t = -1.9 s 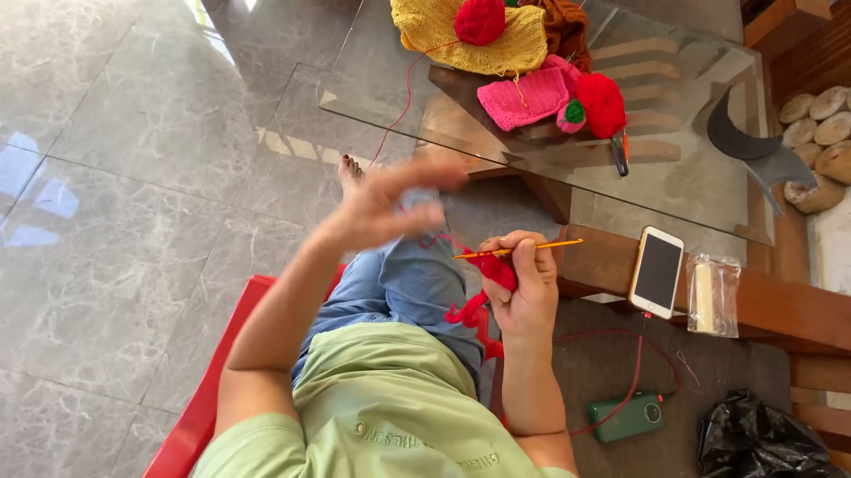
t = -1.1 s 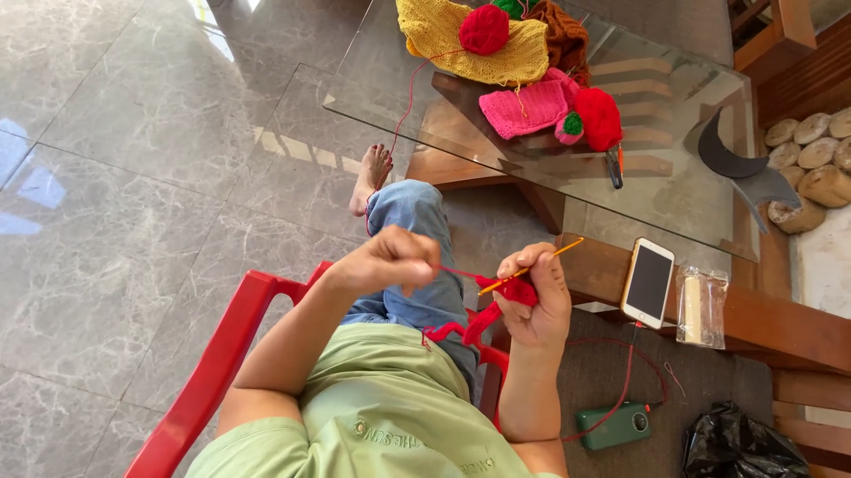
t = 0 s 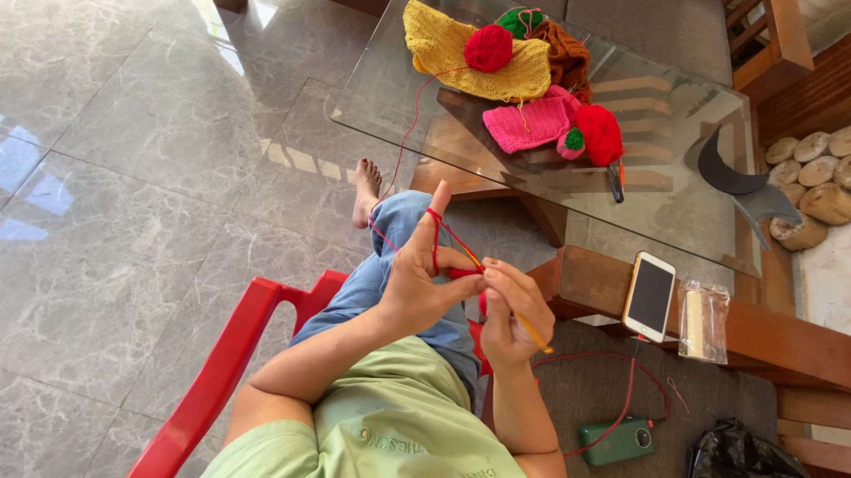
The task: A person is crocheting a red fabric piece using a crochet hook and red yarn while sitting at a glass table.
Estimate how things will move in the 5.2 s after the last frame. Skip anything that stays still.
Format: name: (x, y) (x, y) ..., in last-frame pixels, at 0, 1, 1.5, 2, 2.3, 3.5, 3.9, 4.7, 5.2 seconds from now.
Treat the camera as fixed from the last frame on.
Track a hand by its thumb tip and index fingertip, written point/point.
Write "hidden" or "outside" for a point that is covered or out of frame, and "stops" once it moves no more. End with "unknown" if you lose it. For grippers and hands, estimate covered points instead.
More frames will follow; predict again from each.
orange crochet hook: (509, 301) (538, 306) (542, 316) (521, 291) (523, 315) (527, 271) (530, 285) (494, 298) (534, 291)
red crochet piece: (480, 285) (472, 303) (449, 313) (482, 282) (487, 284) (484, 293) (479, 294) (464, 276) (479, 294)
left hand: (486, 287)/(442, 191) (468, 311)/(466, 210) (454, 305)/(477, 227) (480, 279)/(454, 205) (480, 282)/(470, 215) (469, 287)/(480, 241) (456, 281)/(472, 242) (472, 275)/(470, 218) (465, 278)/(469, 249)
right hand: (488, 286)/(487, 276) (546, 312)/(521, 301) (552, 323)/(529, 309) (535, 298)/(517, 290) (516, 313)/(512, 295) (549, 268)/(526, 267) (543, 282)/(523, 280) (485, 301)/(485, 281) (547, 287)/(525, 287)

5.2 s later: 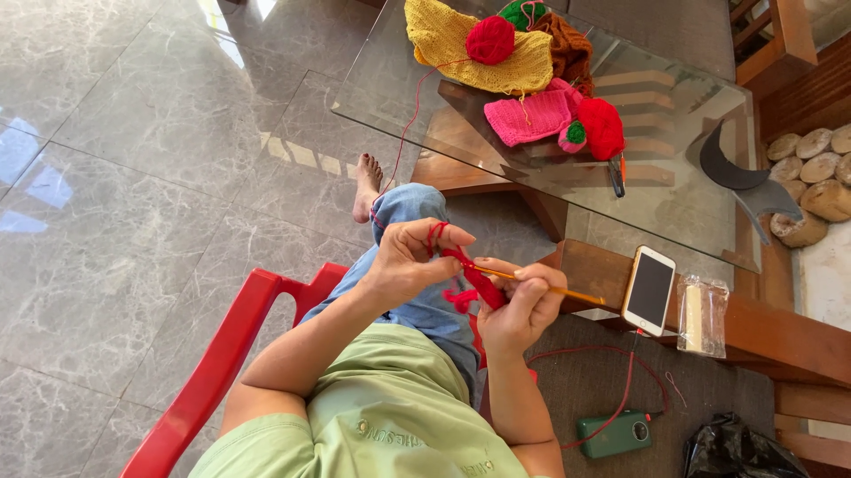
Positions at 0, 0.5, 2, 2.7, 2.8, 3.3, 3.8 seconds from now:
orange crochet hook: (536, 284) (513, 263) (524, 274) (522, 295) (519, 285) (545, 298) (547, 296)
red crochet piece: (480, 287) (480, 275) (496, 290) (484, 294) (484, 295) (487, 298) (471, 308)
left hand: (466, 271)/(471, 242) (477, 288)/(485, 246) (475, 312)/(451, 166) (474, 302)/(443, 184) (475, 303)/(444, 183) (473, 306)/(450, 183) (463, 298)/(469, 196)
right hand: (549, 280)/(527, 281) (522, 259)/(507, 261) (538, 269)/(518, 269) (523, 294)/(509, 285) (540, 289)/(517, 279) (563, 304)/(543, 295) (558, 299)/(536, 293)

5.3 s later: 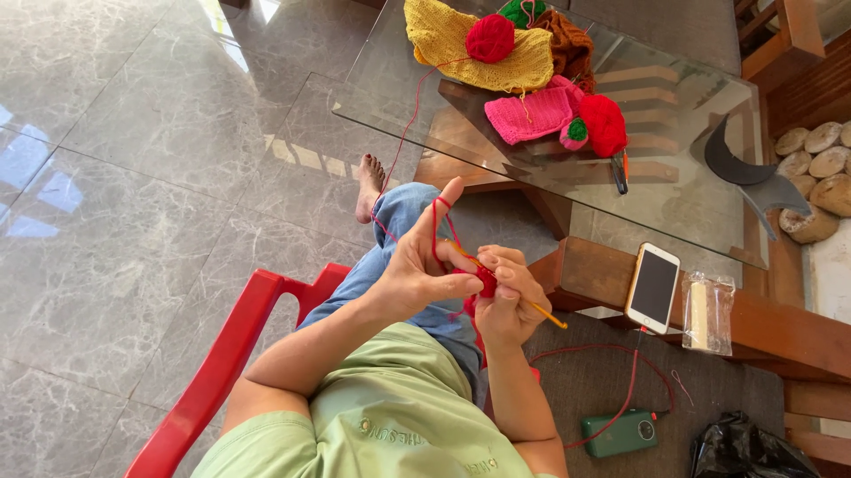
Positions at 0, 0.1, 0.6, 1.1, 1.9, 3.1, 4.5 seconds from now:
orange crochet hook: (509, 285) (513, 284) (539, 291) (542, 290) (526, 270) (512, 314) (511, 288)
red crochet piece: (483, 284) (478, 283) (469, 284) (449, 298) (485, 285) (475, 284) (482, 281)
left hand: (482, 293)/(454, 185) (477, 291)/(453, 186) (467, 286)/(456, 184) (448, 288)/(479, 215) (478, 294)/(479, 211) (458, 262)/(464, 214) (485, 286)/(480, 207)
right hand: (508, 291)/(497, 274) (514, 290)/(500, 275) (548, 296)/(528, 279) (555, 293)/(530, 283) (552, 275)/(528, 267) (492, 298)/(491, 285) (513, 281)/(507, 272)

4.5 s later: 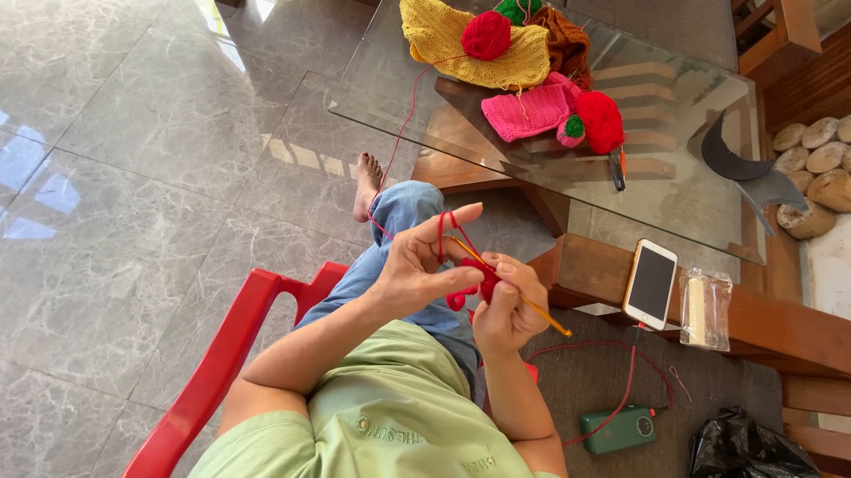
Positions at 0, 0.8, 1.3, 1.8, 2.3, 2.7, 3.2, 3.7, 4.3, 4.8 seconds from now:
orange crochet hook: (509, 285) (541, 298) (520, 288) (491, 282) (534, 289) (534, 281) (506, 295) (537, 276) (533, 313) (495, 289)
red crochet piece: (480, 279) (459, 278) (472, 284) (465, 299) (450, 273) (452, 297) (480, 279) (477, 292) (482, 291) (480, 278)
left hand: (483, 284)/(478, 205) (463, 276)/(458, 200) (477, 291)/(478, 216) (480, 276)/(458, 191) (455, 269)/(447, 185) (458, 283)/(468, 210) (480, 289)/(472, 205) (466, 290)/(473, 216) (462, 267)/(472, 249) (481, 287)/(476, 209)
right hand: (511, 278)/(505, 270) (546, 303)/(527, 290) (530, 292)/(511, 281) (478, 272)/(479, 260) (540, 295)/(519, 279) (552, 284)/(528, 276) (497, 295)/(498, 281) (556, 281)/(533, 275) (520, 303)/(510, 293) (489, 300)/(494, 285)

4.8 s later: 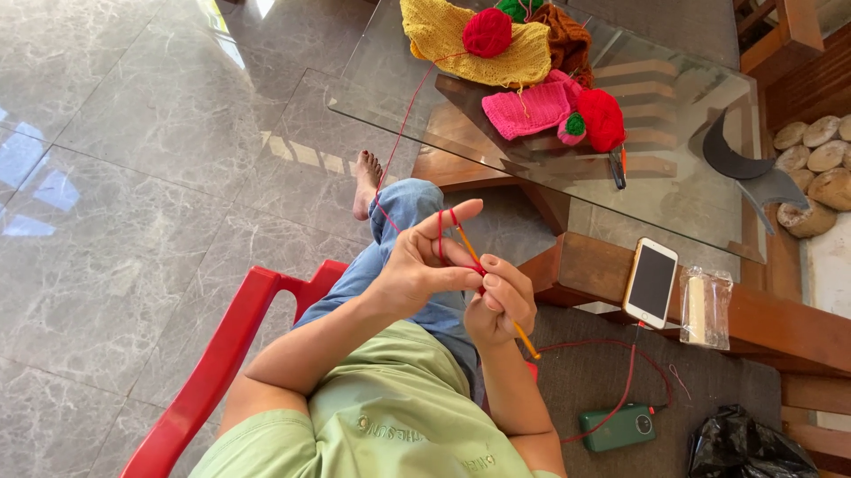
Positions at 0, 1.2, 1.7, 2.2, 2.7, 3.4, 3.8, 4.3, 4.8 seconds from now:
orange crochet hook: (496, 288) (496, 295) (536, 302) (539, 287) (497, 280) (538, 298) (532, 291) (518, 283) (525, 270)
red crochet piece: (480, 278) (472, 297) (475, 290) (469, 300) (471, 289) (455, 280) (438, 303) (481, 279) (483, 287)
left hand: (482, 286)/(477, 207) (484, 281)/(479, 212) (473, 281)/(462, 190) (464, 285)/(474, 220) (485, 282)/(467, 199) (457, 283)/(456, 193) (436, 286)/(474, 230) (483, 280)/(463, 206) (471, 292)/(472, 210)
right hand: (489, 299)/(495, 284) (480, 278)/(484, 269) (545, 306)/(523, 292) (559, 292)/(537, 284) (486, 271)/(486, 260) (542, 304)/(520, 288) (551, 294)/(524, 289) (523, 279)/(511, 268) (549, 271)/(523, 265)

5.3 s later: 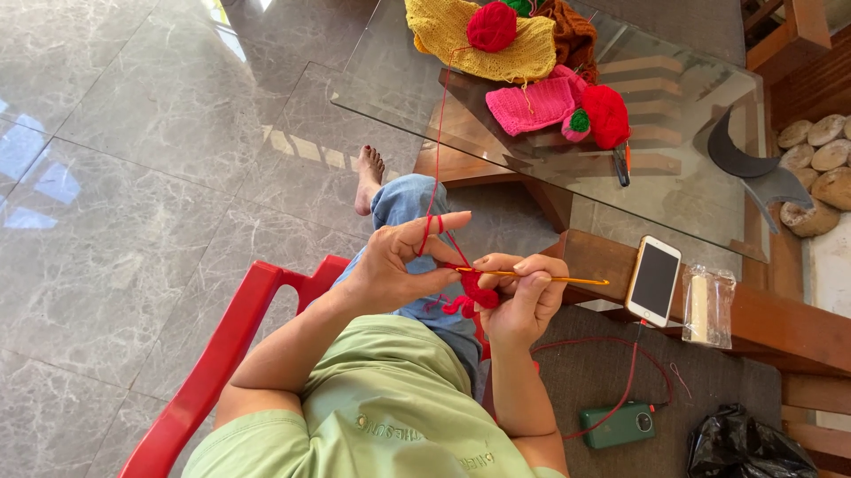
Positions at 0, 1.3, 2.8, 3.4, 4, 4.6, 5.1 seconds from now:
orange crochet hook: (532, 276) (534, 316) (544, 306) (494, 288) (527, 299) (538, 290) (506, 295)
red crochet piece: (477, 291) (485, 291) (477, 294) (467, 292) (467, 278) (448, 305) (483, 276)
left hand: (461, 278)/(470, 214) (473, 276)/(472, 206) (465, 276)/(470, 199) (484, 286)/(474, 202) (465, 273)/(455, 185) (456, 287)/(472, 226) (490, 290)/(477, 211)
right hand: (554, 279)/(529, 272) (537, 316)/(524, 298) (548, 307)/(526, 293) (481, 277)/(479, 267) (528, 305)/(509, 281) (559, 295)/(531, 285) (500, 296)/(503, 277)

